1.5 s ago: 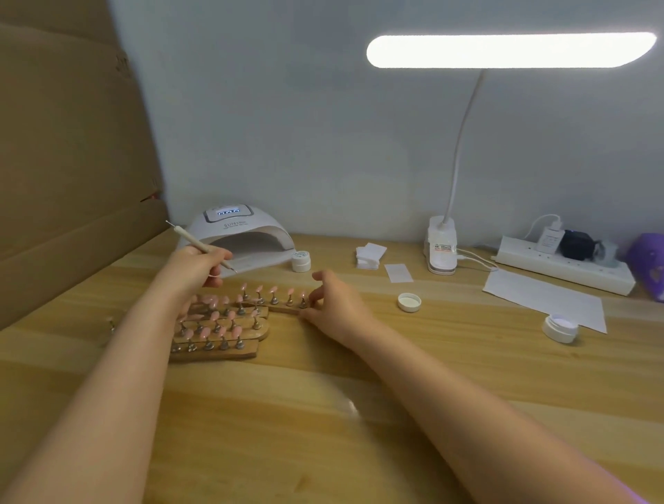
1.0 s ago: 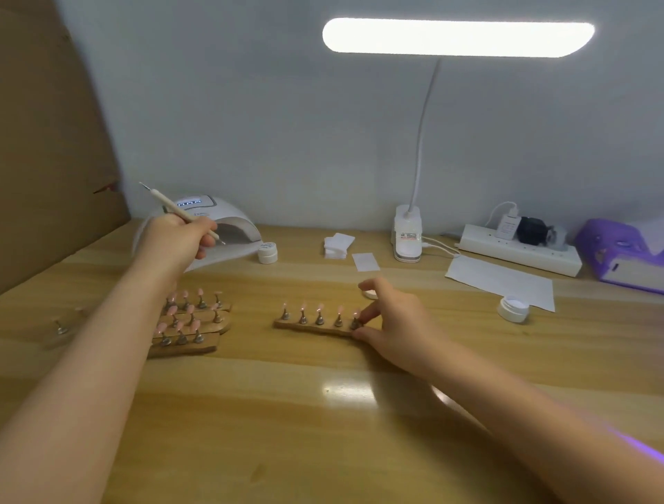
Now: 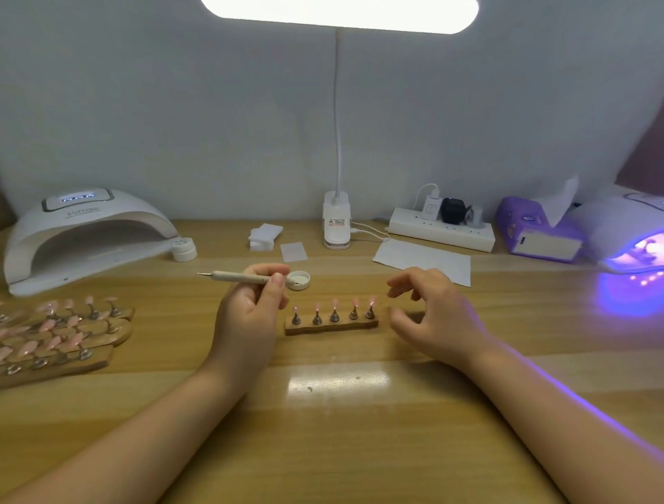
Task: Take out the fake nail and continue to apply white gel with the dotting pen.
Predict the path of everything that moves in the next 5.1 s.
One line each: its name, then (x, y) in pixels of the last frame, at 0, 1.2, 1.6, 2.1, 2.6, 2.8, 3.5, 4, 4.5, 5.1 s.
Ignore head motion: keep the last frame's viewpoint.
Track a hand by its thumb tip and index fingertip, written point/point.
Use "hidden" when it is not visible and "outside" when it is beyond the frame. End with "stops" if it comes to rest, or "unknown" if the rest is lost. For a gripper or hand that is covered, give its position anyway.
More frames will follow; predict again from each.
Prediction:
white dotting pen: (247, 279) (259, 260) (280, 246) (288, 250) (293, 256) (294, 255) (269, 246) (273, 261) (266, 260) (266, 252)
open white gel jar: hidden (410, 270) (349, 288) (340, 302) (337, 302) (336, 303) (337, 301) (342, 289) (343, 289) (347, 290)
left hand: (275, 273)/(289, 270) (293, 258)/(304, 261) (321, 257)/(326, 259) (323, 261)/(326, 267) (325, 269)/(328, 275) (325, 269)/(327, 277) (295, 239)/(309, 257) (297, 247)/(311, 269) (289, 252)/(314, 266) (295, 254)/(316, 246)
right hand: (388, 308)/(385, 284) (396, 280)/(424, 233) (339, 309)/(365, 236) (333, 320)/(358, 249) (328, 321)/(355, 254) (328, 323)/(353, 253) (327, 321)/(357, 251) (333, 313)/(371, 248) (335, 311)/(371, 249) (340, 309)/(374, 248)

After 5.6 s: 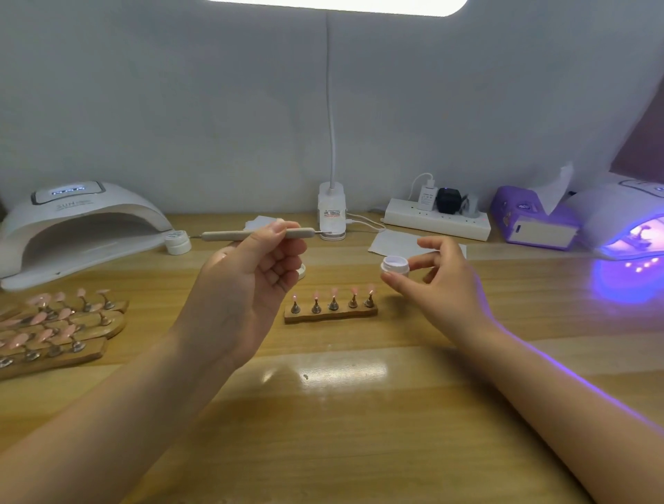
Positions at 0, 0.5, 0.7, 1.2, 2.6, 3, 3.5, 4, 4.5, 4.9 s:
white dotting pen: (257, 235) (262, 242) (265, 247) (244, 263) (266, 270) (268, 281) stops
open white gel jar: (394, 267) (407, 279) stops
pink fake nail on metal stand: (370, 297) (370, 297) (370, 297) (371, 295) (340, 295) (336, 300) stops
left hand: (284, 228)/(306, 229) (280, 225)/(304, 237) (283, 234)/(300, 246) (265, 247)/(275, 262) (304, 264)/(314, 272) (304, 278)/(312, 280) stops
right hand: (382, 271)/(416, 233) (400, 284)/(428, 242) (393, 281)/(402, 271) (363, 293)/(362, 287) (339, 303)/(335, 302) (336, 311)/(329, 307) stops

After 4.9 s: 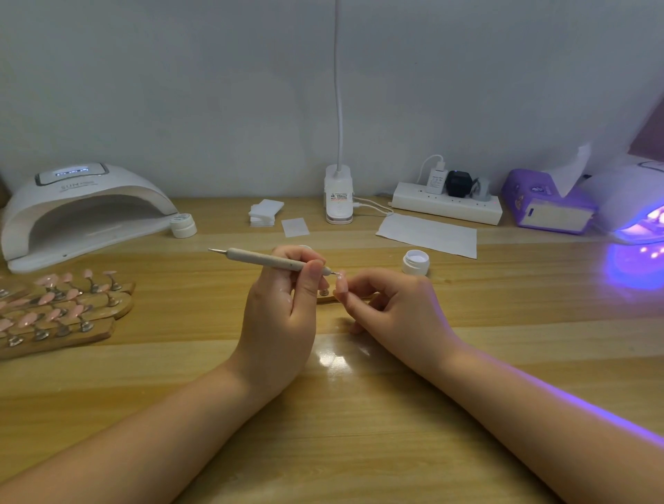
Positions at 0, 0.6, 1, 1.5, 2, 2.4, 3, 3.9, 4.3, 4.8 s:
right hand: (344, 293)/(336, 290) (344, 293)/(336, 287) (345, 294)/(337, 290) (344, 294)/(337, 290) (344, 295)/(336, 289) (344, 293)/(336, 288) (343, 293)/(335, 287) (343, 293)/(335, 285) (343, 292)/(335, 283) (344, 286)/(336, 275)

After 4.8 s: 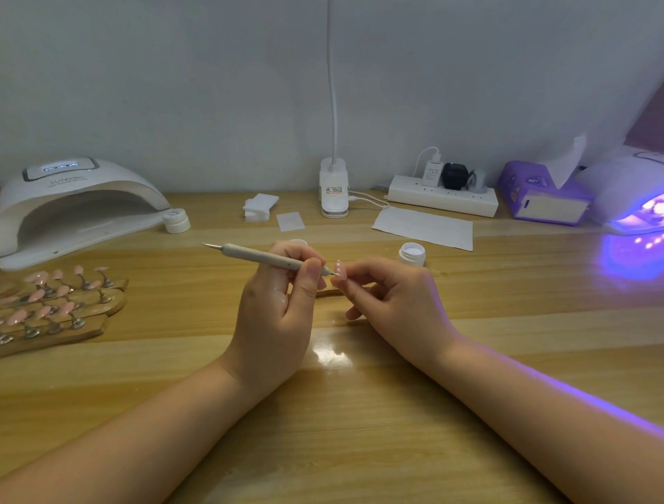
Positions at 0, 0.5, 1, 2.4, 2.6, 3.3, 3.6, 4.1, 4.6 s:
white dotting pen: (271, 260) (258, 259) (246, 255) (254, 255) (254, 256) (257, 252) (261, 222) (284, 221) (284, 225)
open white gel jar: (412, 255) (412, 255) (412, 255) (412, 255) (412, 255) (415, 249) (392, 229) (349, 246) (347, 250)
pink fake nail on metal stand: (340, 270) (340, 269) (352, 258) (376, 271) stops
left hand: (314, 258)/(323, 258) (303, 250)/(312, 250) (290, 244)/(301, 241) (293, 247)/(305, 245) (294, 248)/(306, 246) (299, 245)/(311, 245) (309, 222)/(323, 225) (330, 226)/(335, 229) (330, 232)/(335, 238)
right hand: (339, 279)/(332, 268) (339, 276)/(334, 271) (349, 262)/(345, 260) (383, 268)/(393, 282) (415, 241)/(426, 227) (406, 258)/(433, 211) (381, 248)/(411, 188) (341, 274)/(369, 184) (336, 282)/(362, 189)

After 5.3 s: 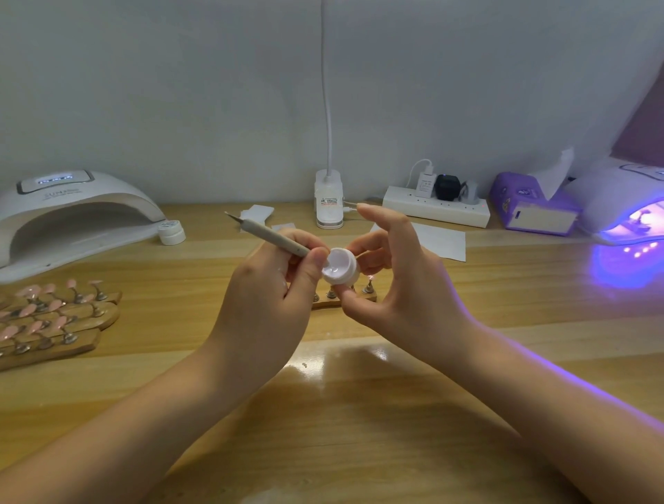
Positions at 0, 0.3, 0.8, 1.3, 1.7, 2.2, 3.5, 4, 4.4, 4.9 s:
white dotting pen: (278, 239) (261, 228) (255, 235) (261, 248) (258, 246) (240, 235) (243, 264) (258, 275) (248, 261) (276, 281)
open white gel jar: (339, 267) (340, 266) (341, 264) (339, 261) (339, 261) (387, 235) (406, 265) stops
pink fake nail on metal stand: (369, 286) (369, 286) (369, 286) (369, 286) (369, 286) (369, 286) (369, 286) (380, 273) hidden hidden
pink fake nail on metal stand: (351, 285) (351, 285) (351, 285) (351, 285) (351, 285) (351, 285) (353, 285) (363, 282) (360, 274) (346, 287)
left hand: (325, 245)/(330, 253) (309, 229)/(317, 235) (287, 223)/(305, 242) (287, 229)/(306, 246) (284, 228)/(305, 245) (276, 225)/(299, 224) (279, 255)/(294, 253) (299, 271)/(308, 267) (288, 254)/(298, 253) (324, 275)/(329, 269)
right hand: (329, 295)/(354, 206) (331, 293)/(356, 205) (330, 290)/(357, 207) (330, 287)/(359, 206) (331, 287)/(362, 207) (374, 249)/(417, 197) (353, 287)/(356, 289) (360, 277)/(354, 279) (359, 279)/(357, 281) (348, 293)/(341, 291)

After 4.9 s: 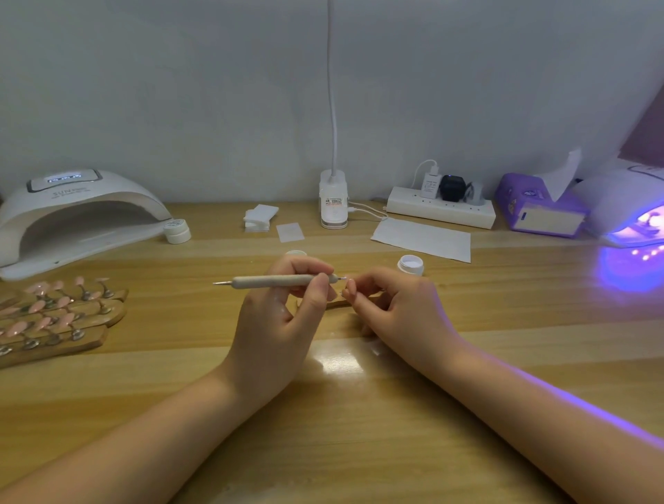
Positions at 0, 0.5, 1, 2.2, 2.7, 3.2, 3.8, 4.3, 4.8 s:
left hand: (329, 275)/(333, 269) (334, 279)/(336, 275) (332, 283)/(339, 279) (333, 285)/(339, 280) (333, 284)/(339, 279) (324, 278)/(331, 272) (330, 284)/(338, 281) stops

